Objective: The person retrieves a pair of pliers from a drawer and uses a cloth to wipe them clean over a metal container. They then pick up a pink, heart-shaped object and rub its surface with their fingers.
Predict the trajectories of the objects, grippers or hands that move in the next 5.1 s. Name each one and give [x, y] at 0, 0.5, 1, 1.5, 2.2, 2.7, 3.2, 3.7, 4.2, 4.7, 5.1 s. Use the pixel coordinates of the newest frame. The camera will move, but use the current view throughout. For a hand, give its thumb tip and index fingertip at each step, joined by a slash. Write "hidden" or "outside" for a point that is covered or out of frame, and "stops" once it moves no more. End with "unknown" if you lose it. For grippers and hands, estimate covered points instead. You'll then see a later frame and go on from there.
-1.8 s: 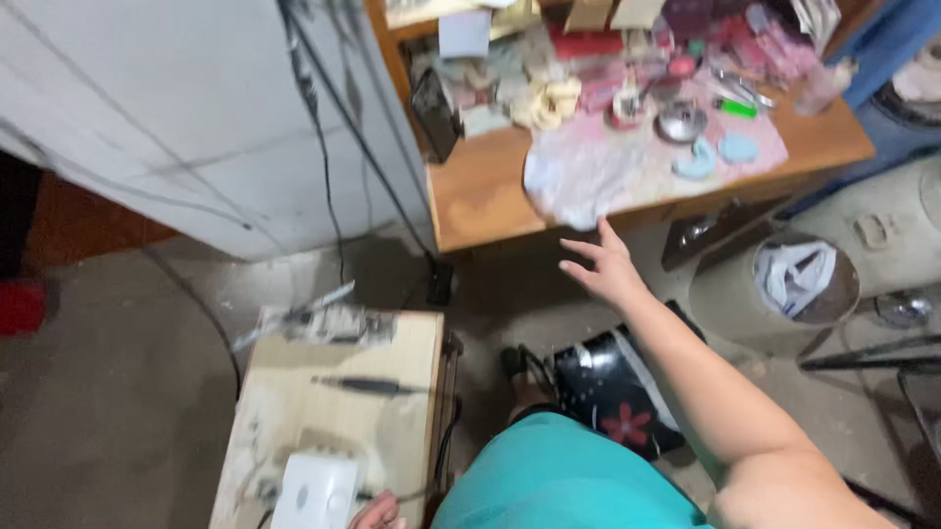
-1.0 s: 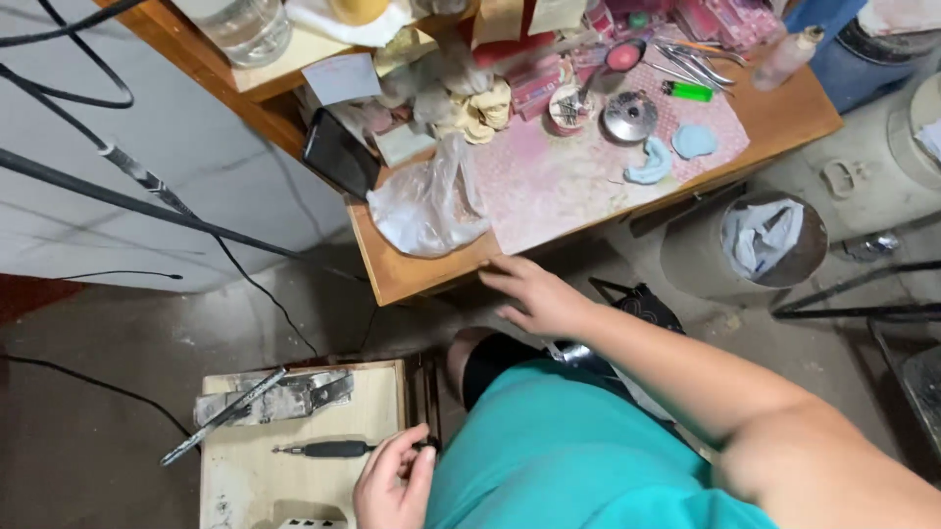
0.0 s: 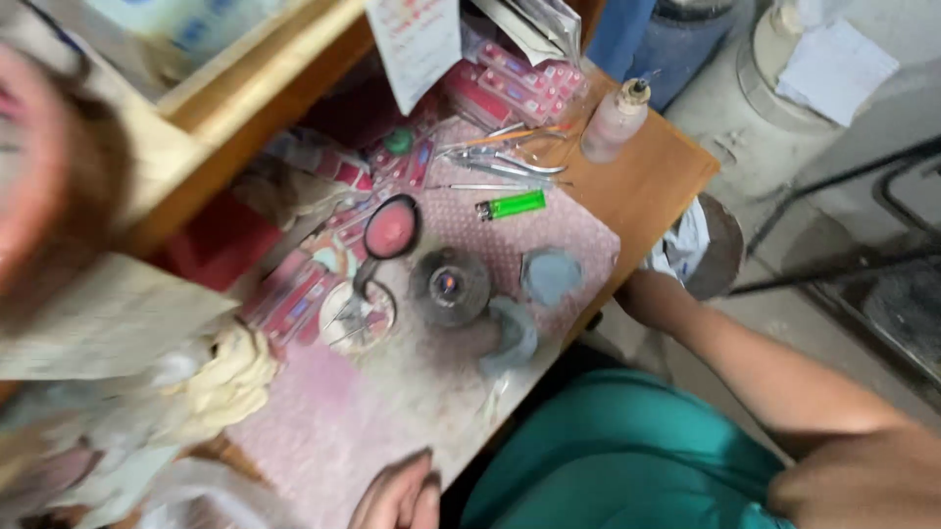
wooden drawer: [570, 357] [567, 324] [622, 350] [658, 400] [644, 383] [635, 376] [641, 366] [589, 320] [568, 312] stops
steel cutting pliers: hidden hidden hidden hidden hidden hidden [671, 278] [792, 278] [823, 194] [680, 307] [653, 298]
light blue horseshoe-shaped dental cast: [513, 336] [513, 336] [513, 336] [513, 336] [513, 336] [513, 336] [513, 336] [513, 336] [517, 334] [487, 381] [670, 345]
round metal bucket: [694, 250] [694, 250] [694, 250] [694, 250] [694, 250] [694, 250] [694, 250] [694, 250] [694, 250] [675, 249] [666, 247]
left hand: [427, 480]/[429, 455] outside outside [640, 506]/[631, 491] [630, 504]/[622, 490] [638, 508]/[633, 493] [695, 508]/[679, 468] [578, 396]/[563, 393] [547, 357]/[513, 337] [452, 346]/[474, 335] [677, 363]/[678, 339]
right hand: [625, 287]/[613, 282] [613, 338]/[585, 300] [688, 390]/[668, 380] [668, 343]/[668, 336] [661, 294]/[677, 285] [657, 283]/[640, 271] [695, 280]/[708, 270] [823, 298]/[814, 323] [778, 226]/[787, 237] [686, 320]/[687, 317] [663, 307]/[666, 307]

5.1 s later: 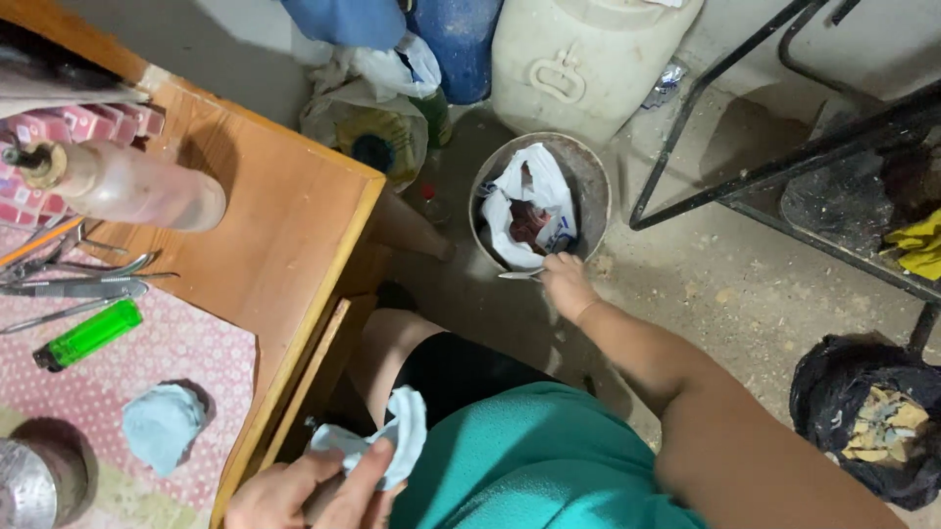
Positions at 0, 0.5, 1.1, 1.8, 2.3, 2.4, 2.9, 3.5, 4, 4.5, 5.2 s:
steel cutting pliers: [529, 273] [489, 304] [563, 205] [614, 237] [671, 183] [651, 204] [564, 314] [537, 315] [549, 306] [543, 302] [534, 309]
light blue horseshoe-shaped dental cast: [385, 448] [436, 402] [447, 388] [475, 374] [483, 325] [485, 320] [459, 313] [445, 324] [449, 326] [448, 330] [464, 332]
round metal bucket: [540, 204] [522, 247] [526, 259] stops
white plastic trash bag: [528, 206] [509, 247] [512, 243] [527, 249] [527, 271] stops
left hand: [395, 474]/[386, 443] [436, 429]/[429, 391] [451, 419]/[443, 381] [472, 404]/[469, 367] [517, 372]/[480, 321] [512, 356]/[483, 323] [479, 348]/[452, 352] [478, 364]/[446, 283] [481, 368]/[440, 275] [479, 370]/[440, 282] [487, 371]/[461, 283]
right hand: [542, 281]/[546, 280] [501, 312]/[507, 301] [557, 231]/[546, 225] [604, 254]/[600, 241] [662, 214]/[647, 217] [659, 243]/[639, 230] [626, 349]/[567, 310] [622, 343]/[558, 318] [647, 345]/[571, 311] [610, 321]/[566, 291] [599, 331]/[568, 309]

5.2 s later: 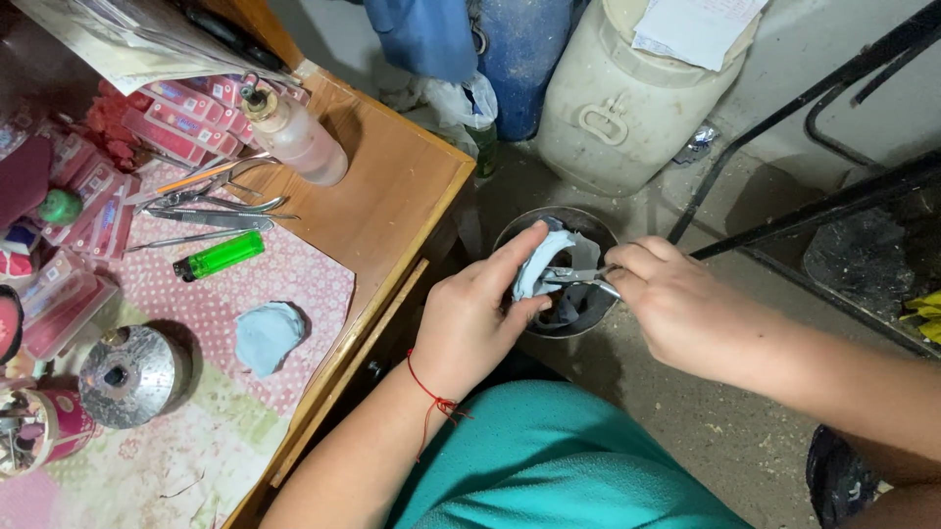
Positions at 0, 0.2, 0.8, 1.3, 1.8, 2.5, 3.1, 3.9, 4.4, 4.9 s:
steel cutting pliers: [584, 278] [583, 277] [583, 293] [604, 277] [653, 247] [653, 299] [569, 280] stops
light blue horseshoe-shaped dental cast: [537, 264] [533, 266] [541, 274] [532, 261] [537, 253] [531, 294] [505, 295] [505, 292] [514, 289] [517, 289]
left hand: [549, 304]/[543, 219] [546, 304]/[532, 217] [544, 306]/[541, 246] [540, 268]/[545, 238] [547, 273]/[542, 230] [545, 345]/[521, 223] [535, 336]/[504, 241] [538, 332]/[504, 248] [551, 333]/[517, 247] [551, 329]/[517, 246]
right hand: [640, 300]/[613, 281] [634, 303]/[612, 282] [639, 317]/[613, 304] [632, 284]/[609, 242] [651, 281]/[644, 240] [586, 326]/[587, 291] [622, 324]/[563, 288] [608, 308]/[583, 314] [632, 313]/[582, 288] [628, 308]/[589, 292]

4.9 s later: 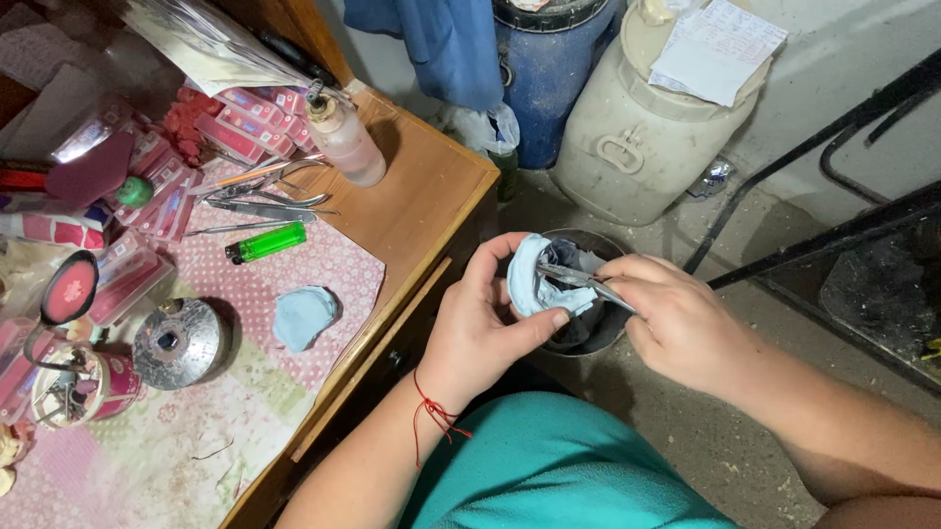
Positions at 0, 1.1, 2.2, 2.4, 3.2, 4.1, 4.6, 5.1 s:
steel cutting pliers: [585, 281] [592, 280] [701, 225] [619, 255] [597, 264] [571, 283] [575, 282] [582, 293]
light blue horseshoe-shaped dental cast: [534, 281] [536, 284] [537, 269] [568, 278] [522, 251] [522, 254] [531, 259] [538, 276]
left hand: [563, 317]/[535, 243] [561, 322]/[531, 246] [564, 294]/[519, 243] [573, 287]/[536, 273] [522, 254]/[509, 236] [530, 257]/[517, 238] [535, 260]/[529, 250] [547, 277]/[543, 267]
right hand: [637, 311]/[601, 294] [637, 311]/[596, 302] [690, 281]/[666, 222] [596, 299]/[591, 276] [602, 320]/[568, 276] [593, 326]/[560, 289] [599, 320]/[565, 301] [610, 327]/[576, 312]

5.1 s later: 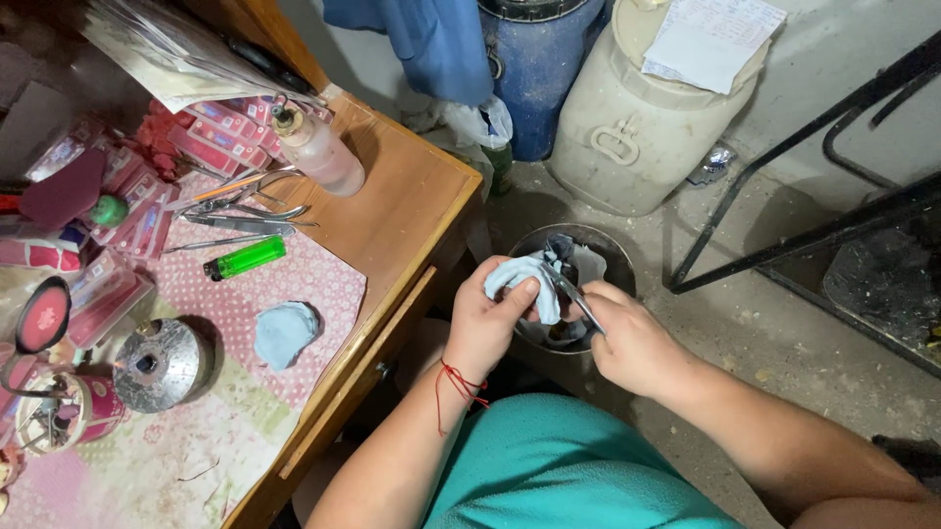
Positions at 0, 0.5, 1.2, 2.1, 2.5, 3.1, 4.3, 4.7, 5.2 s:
steel cutting pliers: [573, 297] [580, 304] [574, 309] [569, 313] [564, 311] [557, 318] [618, 287] [636, 266] [529, 293]
light blue horseshoe-shaped dental cast: [528, 281] [528, 286] [530, 295] [523, 303] [528, 311] [545, 350] [569, 307] [554, 301] [177, 490]
left hand: [537, 282]/[533, 271] [538, 289]/[534, 277] [539, 298]/[536, 287] [536, 309]/[532, 295] [541, 317]/[538, 295] [550, 356]/[549, 348] [575, 330]/[578, 299] [558, 340]/[547, 298] [192, 495]/[182, 468]
right hand: [603, 331]/[568, 316] [611, 347]/[565, 314] [606, 353]/[563, 332] [603, 352]/[567, 341] [602, 348]/[559, 326] [601, 346]/[567, 334] [652, 302]/[629, 270] [679, 304]/[640, 245] [524, 321]/[501, 283]

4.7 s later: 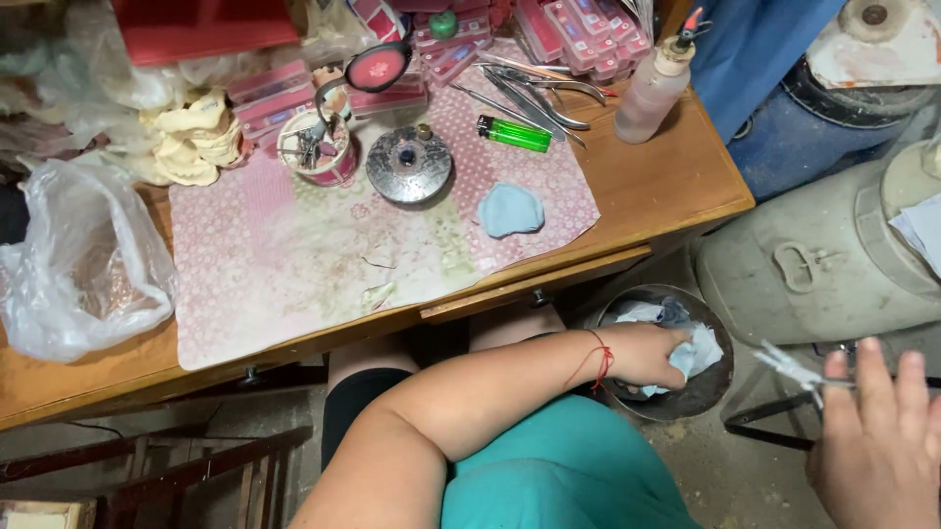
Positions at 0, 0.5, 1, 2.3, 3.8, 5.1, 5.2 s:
steel cutting pliers: [806, 378] [717, 328] [537, 202] [709, 319] [681, 338] [682, 351] [682, 351]
light blue horseshoe-shaped dental cast: [694, 353] [379, 263] [364, 257] [356, 262] stops
light blue rounded dental cast: [510, 210] [510, 210] [508, 214] [682, 261] [664, 287] [660, 309] [660, 310]
left hand: [683, 385]/[682, 346] [379, 276]/[378, 251] [354, 252]/[325, 231] [684, 274]/[673, 260] [668, 295]/[652, 283] [667, 321]/[653, 316] [670, 322]/[655, 316]
right hand: [820, 437]/[831, 363] [690, 347]/[695, 303] [517, 240]/[542, 212] [718, 375]/[688, 302] [688, 385]/[671, 360] [696, 400]/[669, 378] [695, 398]/[669, 375]

